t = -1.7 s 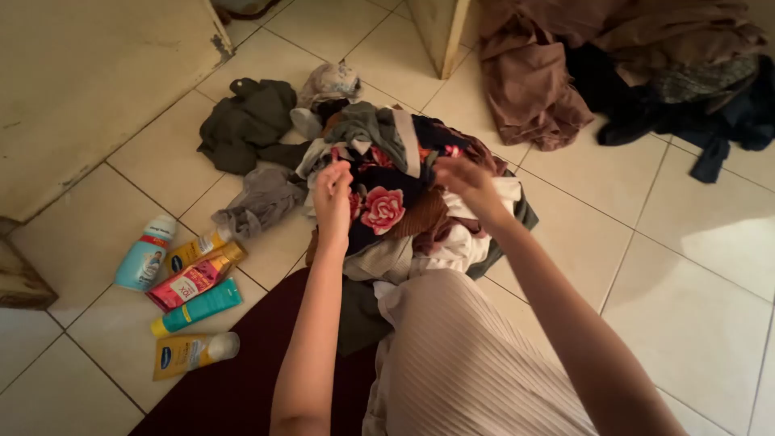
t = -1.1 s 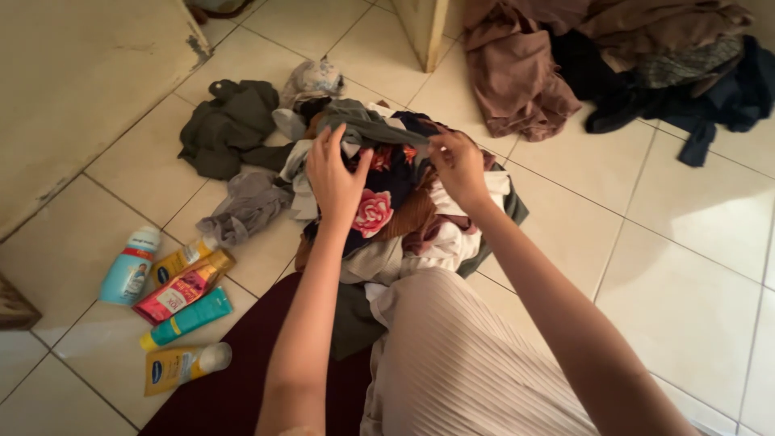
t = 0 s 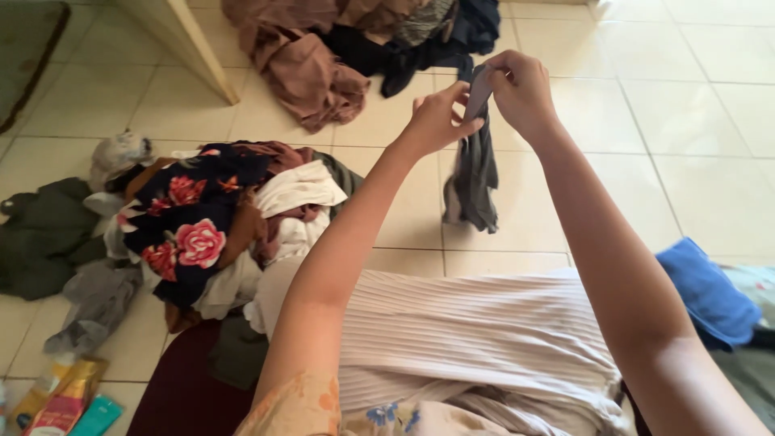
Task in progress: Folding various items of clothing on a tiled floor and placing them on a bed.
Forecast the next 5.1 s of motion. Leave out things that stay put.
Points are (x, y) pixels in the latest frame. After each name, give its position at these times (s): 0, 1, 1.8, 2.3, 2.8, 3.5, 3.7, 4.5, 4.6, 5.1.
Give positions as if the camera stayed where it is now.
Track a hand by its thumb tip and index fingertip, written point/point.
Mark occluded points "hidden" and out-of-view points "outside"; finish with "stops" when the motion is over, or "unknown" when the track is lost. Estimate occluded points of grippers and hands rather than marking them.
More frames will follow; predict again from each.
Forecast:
gray-green boxer briefs: (473, 157) (468, 131) (481, 133) (486, 118) (484, 138) (468, 190) (468, 193) (459, 203) stops
left hand: (482, 131)/(476, 101) (402, 91)/(395, 83) (397, 80)/(392, 74) (408, 68)/(404, 66) (411, 155)/(406, 153) (395, 220)/(398, 216) (392, 219)/(395, 218) (506, 264)/(499, 260) (517, 273)/(504, 260) (509, 273)/(504, 262)
right hand: (496, 72)/(489, 68) (587, 90)/(595, 72) (605, 89)/(605, 85) (601, 79)/(603, 70) (584, 167)/(571, 165) (528, 259)/(529, 262) (524, 265)/(523, 271) (556, 199)/(567, 206) (549, 203)/(560, 209) (570, 201)/(575, 204)

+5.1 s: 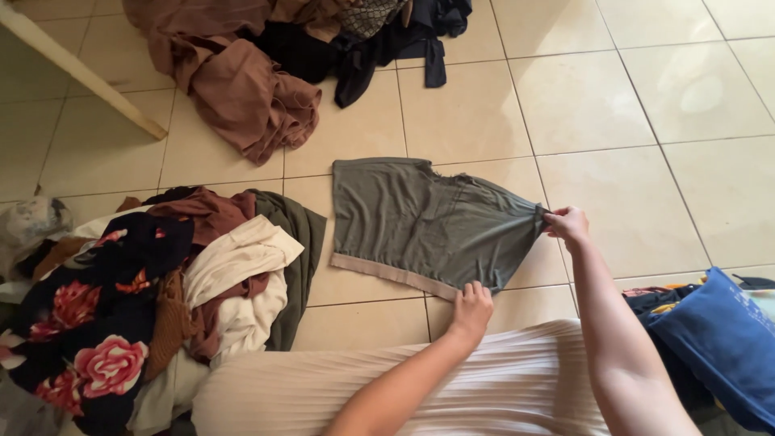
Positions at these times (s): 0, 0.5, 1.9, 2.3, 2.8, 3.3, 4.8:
gray-green boxer briefs: (426, 228) (399, 226) (378, 222) (393, 216) (410, 234) (412, 236) (395, 230)
left hand: (486, 309)/(480, 297) (427, 270)/(423, 262) (345, 263)/(335, 259) (354, 236)/(351, 232) (377, 289)/(372, 267) (362, 291)/(364, 275) (339, 234)/(325, 234)
right hand: (545, 214)/(552, 215) (491, 156)/(497, 153) (413, 180)/(426, 172) (450, 209)/(463, 210) (470, 247)/(489, 246) (471, 259)/(485, 244) (436, 189)/(446, 184)

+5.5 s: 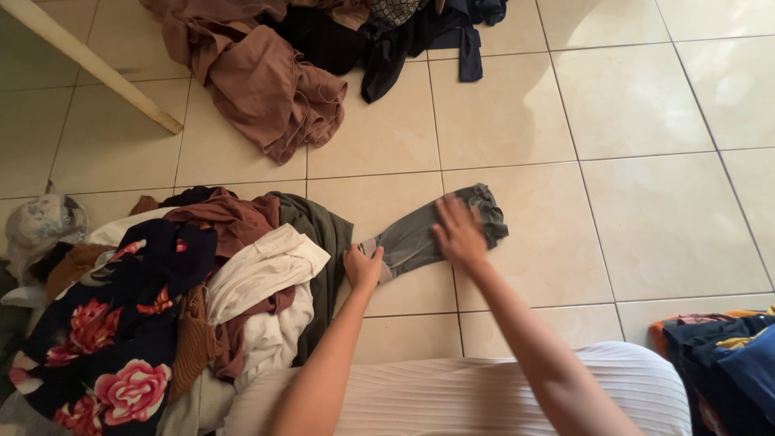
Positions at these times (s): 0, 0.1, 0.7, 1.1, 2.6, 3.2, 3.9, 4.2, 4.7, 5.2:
gray-green boxer briefs: (426, 233) (429, 231) (435, 236) (426, 249) (427, 252) (445, 258) (502, 265) (593, 258) (741, 268) outside
left hand: (382, 247)/(362, 248) (380, 247)/(362, 246) (380, 233)/(370, 239) (418, 251)/(408, 242) (412, 244)/(417, 249) (437, 252)/(434, 246) (486, 277)/(481, 247) (553, 260)/(544, 241) (689, 267)/(682, 246) (769, 240)/(759, 225)
right hand: (435, 225)/(440, 198) (454, 217)/(465, 190) (395, 281)/(399, 246) (429, 260)/(421, 255) (429, 285)/(433, 250) (468, 230)/(451, 236) (509, 269)/(498, 262) (593, 264)/(585, 249) (758, 273)/(737, 259) outside

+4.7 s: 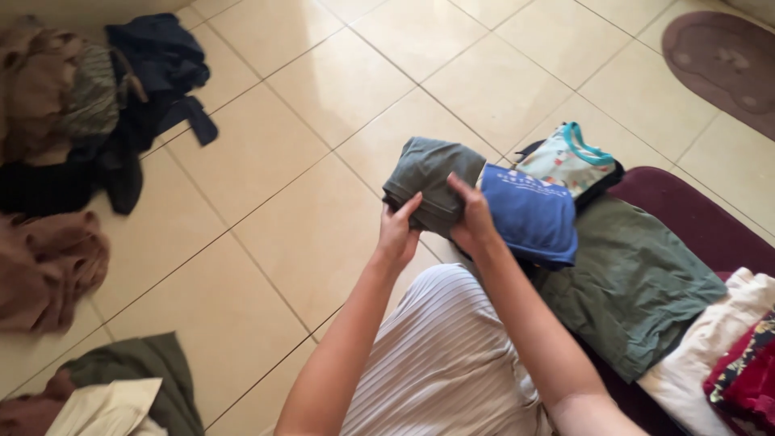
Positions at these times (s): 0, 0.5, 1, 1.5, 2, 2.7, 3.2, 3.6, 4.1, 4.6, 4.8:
gray-green boxer briefs: (432, 182) (489, 130) (491, 157) (494, 153) (500, 159) stops
blue printed T-shirt: (529, 216) (529, 216) (529, 216) (529, 216) (527, 255) (567, 221) (518, 198) (436, 217) (432, 226) (501, 285) (478, 187)
folded yellow garment: hidden hidden hidden hidden hidden (485, 275) (485, 275) (531, 245) (554, 212) (508, 234) (502, 248)
left hand: (419, 195)/(413, 180) (470, 138)/(463, 130) (469, 176)/(462, 167) (482, 186)/(485, 157) (476, 201)/(476, 211) (468, 199)/(471, 198) (467, 202)/(498, 209) (400, 217)/(418, 209) (389, 215)/(408, 205) (473, 208)/(499, 194) (471, 221)/(498, 207)
right hand: (452, 175)/(441, 171) (518, 123)/(520, 114) (521, 157)/(510, 149) (504, 175)/(494, 156) (515, 193)/(518, 200) (565, 200)/(555, 187) (527, 244)/(520, 221) (503, 288)/(510, 244) (573, 222)/(570, 195) (541, 257)/(524, 223) (515, 309)/(492, 260)

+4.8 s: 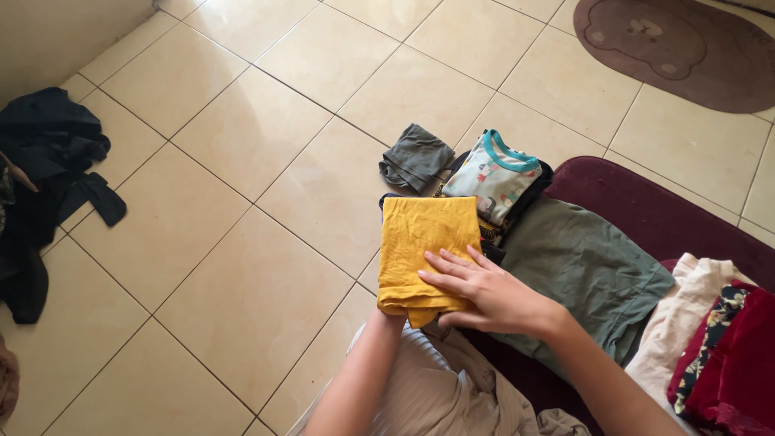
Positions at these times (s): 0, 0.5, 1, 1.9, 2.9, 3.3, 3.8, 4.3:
blue printed T-shirt: (387, 199) (424, 190) (536, 173) (541, 144) (541, 144) (541, 144) hidden hidden
folded yellow garment: (429, 254) (438, 259) (475, 233) (501, 196) (498, 175) stops
left hand: (396, 231)/(422, 210) (403, 238)/(430, 221) (396, 222)/(452, 221) (487, 221)/(482, 195) (493, 266)/(464, 216) (438, 242)/(402, 208) (179, 374)/(144, 356) outside
right hand: (452, 315)/(419, 270) (451, 245)/(484, 194) (513, 202)/(513, 196) (491, 174)/(494, 158) (475, 187)/(487, 162) (455, 190)/(460, 168) (304, 248)/(297, 224) outside/(84, 413)

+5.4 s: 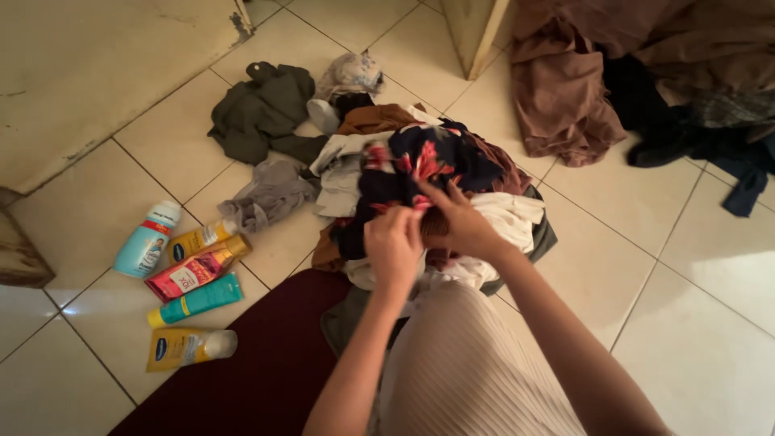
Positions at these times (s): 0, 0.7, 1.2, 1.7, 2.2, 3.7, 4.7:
dark floral garment: (414, 176) (534, 194) (703, 262) outside (607, 369) (652, 386) (682, 397)
light gray garment: (339, 172) (404, 174) (379, 172) (402, 185) (390, 188) stops
left hand: (414, 215)/(410, 215) (430, 216)/(421, 178) (391, 205)/(380, 187) (423, 228)/(417, 199) (582, 328)/(561, 307) (664, 354)/(675, 331) (746, 262)/(707, 273)
right hand: (424, 232)/(424, 180) (592, 223)/(594, 230) outside outside (616, 415)/(611, 397) (633, 377)/(640, 365) (656, 407)/(672, 429)

